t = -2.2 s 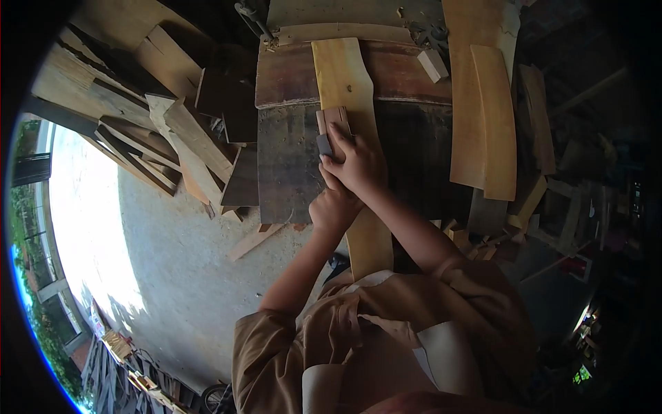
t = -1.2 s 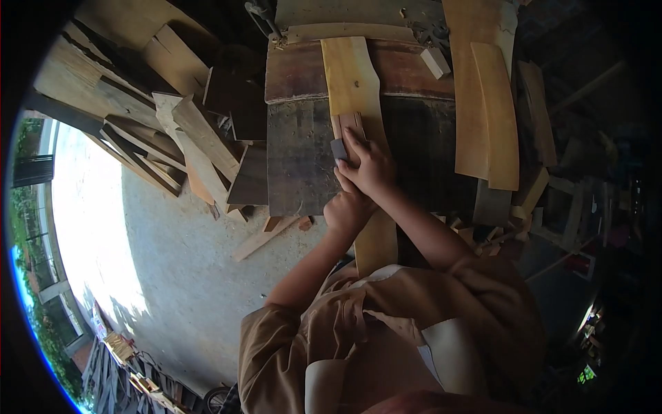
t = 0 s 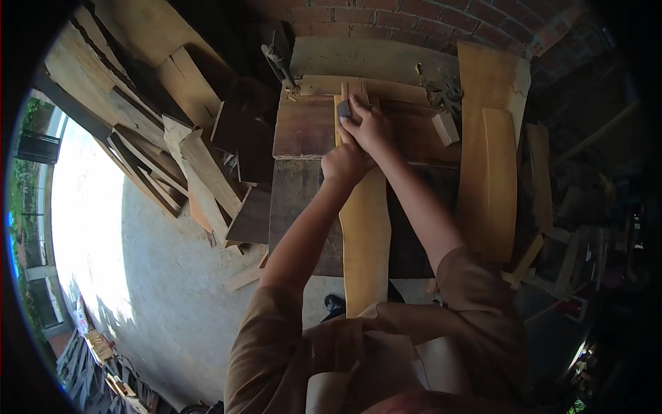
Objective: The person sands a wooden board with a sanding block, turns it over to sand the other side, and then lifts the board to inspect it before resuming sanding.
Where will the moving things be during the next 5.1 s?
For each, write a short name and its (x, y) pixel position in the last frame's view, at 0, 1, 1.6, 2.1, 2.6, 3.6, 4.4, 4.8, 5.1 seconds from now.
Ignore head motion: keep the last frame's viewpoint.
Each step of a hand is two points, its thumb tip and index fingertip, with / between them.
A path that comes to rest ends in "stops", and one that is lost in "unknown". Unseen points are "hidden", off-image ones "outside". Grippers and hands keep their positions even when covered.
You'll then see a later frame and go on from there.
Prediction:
wooden sanding block with gray sandpaper: (353, 109) (371, 131) (381, 265) (377, 91) (371, 271) (350, 185) (331, 87) (355, 225) (363, 239)
left hand: (381, 157)/(335, 128) (391, 185)/(349, 146) (386, 313)/(356, 276) (395, 133)/(357, 105) (377, 317)/(347, 282) (370, 237)/(327, 201) (354, 123)/(315, 105) (373, 278)/(331, 241) (376, 289)/(339, 250)
right hand: (342, 121)/(354, 94) (358, 141)/(372, 116) (368, 278)/(387, 251) (363, 97)/(376, 77) (358, 287)/(373, 260) (337, 198)/(347, 167) (318, 94)/(328, 71) (343, 241)/(355, 211) (349, 255)/(363, 226)

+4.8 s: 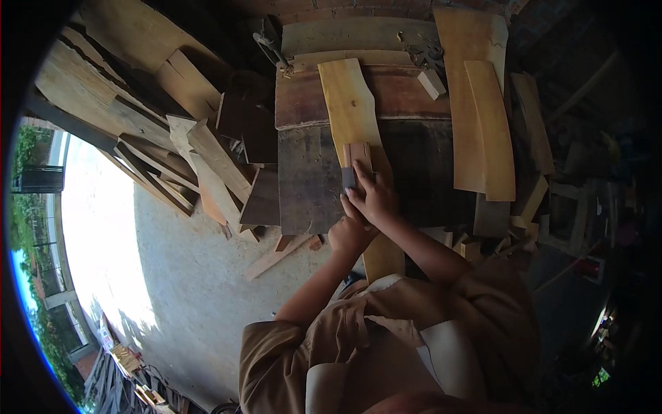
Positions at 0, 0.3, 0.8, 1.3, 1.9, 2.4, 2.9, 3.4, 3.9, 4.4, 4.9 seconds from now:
wooden sanding block with gray sandpaper: (358, 176) (367, 189) (332, 67) (367, 191) (338, 69) (374, 170) (355, 87) (376, 155) (369, 97) (363, 134) (358, 133)
left hand: (383, 227)/(338, 195) (387, 239)/(346, 204) (355, 99)/(318, 85) (388, 241)/(347, 208) (363, 103)/(323, 90) (392, 222)/(355, 186) (378, 124)/(342, 113) (397, 211)/(354, 174) (390, 140)/(351, 121) (388, 180)/(347, 152) (384, 179)/(346, 164)
right hand: (348, 193)/(356, 162) (356, 205)/(365, 174) (322, 77)/(328, 55) (358, 208)/(366, 177) (328, 80)/(336, 60) (363, 184)/(373, 155) (345, 98)/(353, 75) (366, 171)/(377, 143) (355, 110)/(366, 86) (355, 149)/(364, 120) (349, 150)/(356, 120)

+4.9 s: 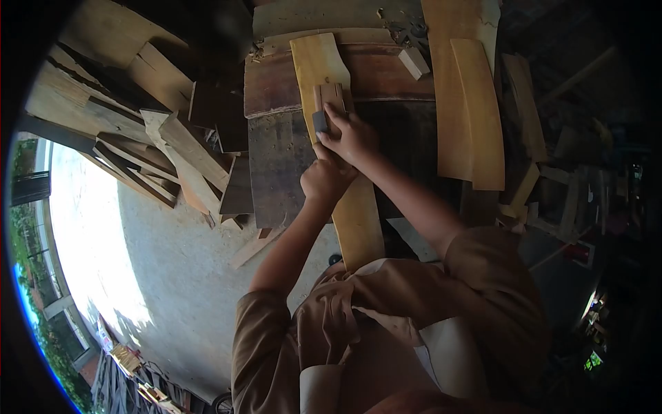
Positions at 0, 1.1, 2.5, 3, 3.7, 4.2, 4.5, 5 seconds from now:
wooden sanding block with gray sandpaper: (331, 118) (323, 129) (336, 175) (336, 147) (332, 143) (330, 106) (320, 56) (359, 198)
left hand: (360, 167)/(319, 152) (351, 178)/(309, 159) (372, 218)/(317, 182) (367, 183)/(322, 150) (364, 184)/(319, 144) (365, 141)/(314, 108) (350, 82)/(301, 54) (380, 238)/(348, 198)
right hand: (321, 137)/(328, 104) (315, 149)/(321, 115) (327, 185)/(342, 145) (326, 146)/(327, 120) (326, 144)/(328, 119) (322, 106)/(329, 84) (314, 52)/(321, 37) (356, 198)/(360, 174)

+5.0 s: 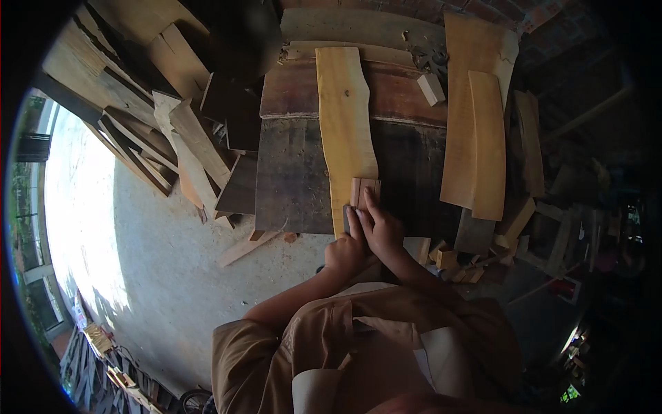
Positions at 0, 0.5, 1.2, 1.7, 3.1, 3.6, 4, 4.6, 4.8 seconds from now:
wooden sanding block with gray sandpaper: (363, 213) (359, 54) (368, 201) (355, 78) (345, 226) (319, 70) (324, 135) (326, 62) (322, 53)
left hand: (378, 255)/(351, 212) (383, 83)/(345, 50) (386, 242)/(352, 198) (381, 113)/(340, 76) (362, 266)/(327, 225) (342, 98)/(302, 68) (348, 174)/(308, 132) (349, 90)/(309, 59) (347, 82)/(309, 49)
right hand: (361, 213)/(367, 189) (355, 46)/(358, 34) (369, 198)/(371, 177) (355, 71)/(360, 58) (344, 230)/(345, 205) (318, 59)/(320, 49) (327, 131)/(328, 111) (326, 53)/(328, 42) (322, 44)/(327, 33)

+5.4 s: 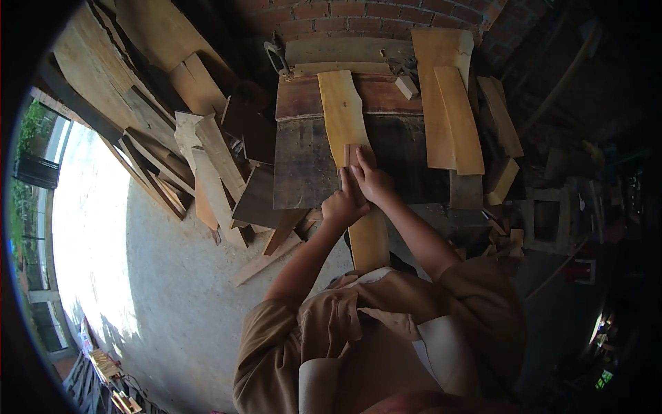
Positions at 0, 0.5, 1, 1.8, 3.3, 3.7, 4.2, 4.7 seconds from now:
wooden sanding block with gray sandpaper: (357, 173) (355, 174) (356, 173) (364, 172) (349, 103) (348, 80) (356, 97) (359, 100)
left hand: (368, 209)/(339, 169) (373, 208)/(336, 169) (368, 207)/(335, 170) (387, 209)/(350, 175) (376, 128)/(339, 100) (367, 104)/(338, 83) (333, 111)/(313, 106) (338, 113)/(321, 105)
right hand: (353, 169)/(359, 149) (344, 170)/(359, 147) (345, 169)/(360, 146) (360, 172)/(370, 147) (346, 97)/(352, 81) (339, 77)/(350, 63) (353, 112)/(357, 90) (355, 114)/(363, 94)

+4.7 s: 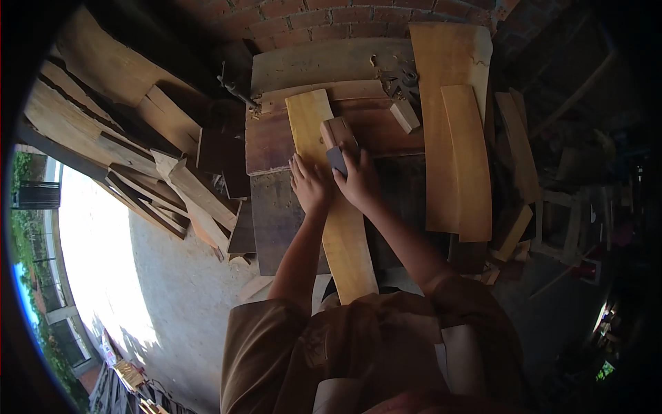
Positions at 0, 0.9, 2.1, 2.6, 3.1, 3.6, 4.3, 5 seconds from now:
wooden sanding block with gray sandpaper: (341, 152) (353, 184) (365, 207) (374, 193) (339, 124) (330, 105) (336, 115) (358, 204)
right hand: (337, 171)/(345, 143) (349, 205)/(356, 174) (360, 220)/(371, 192) (371, 205)/(380, 179) (330, 130)/(339, 109) (323, 111)/(328, 88) (331, 122)/(338, 102) (353, 212)/(354, 184)

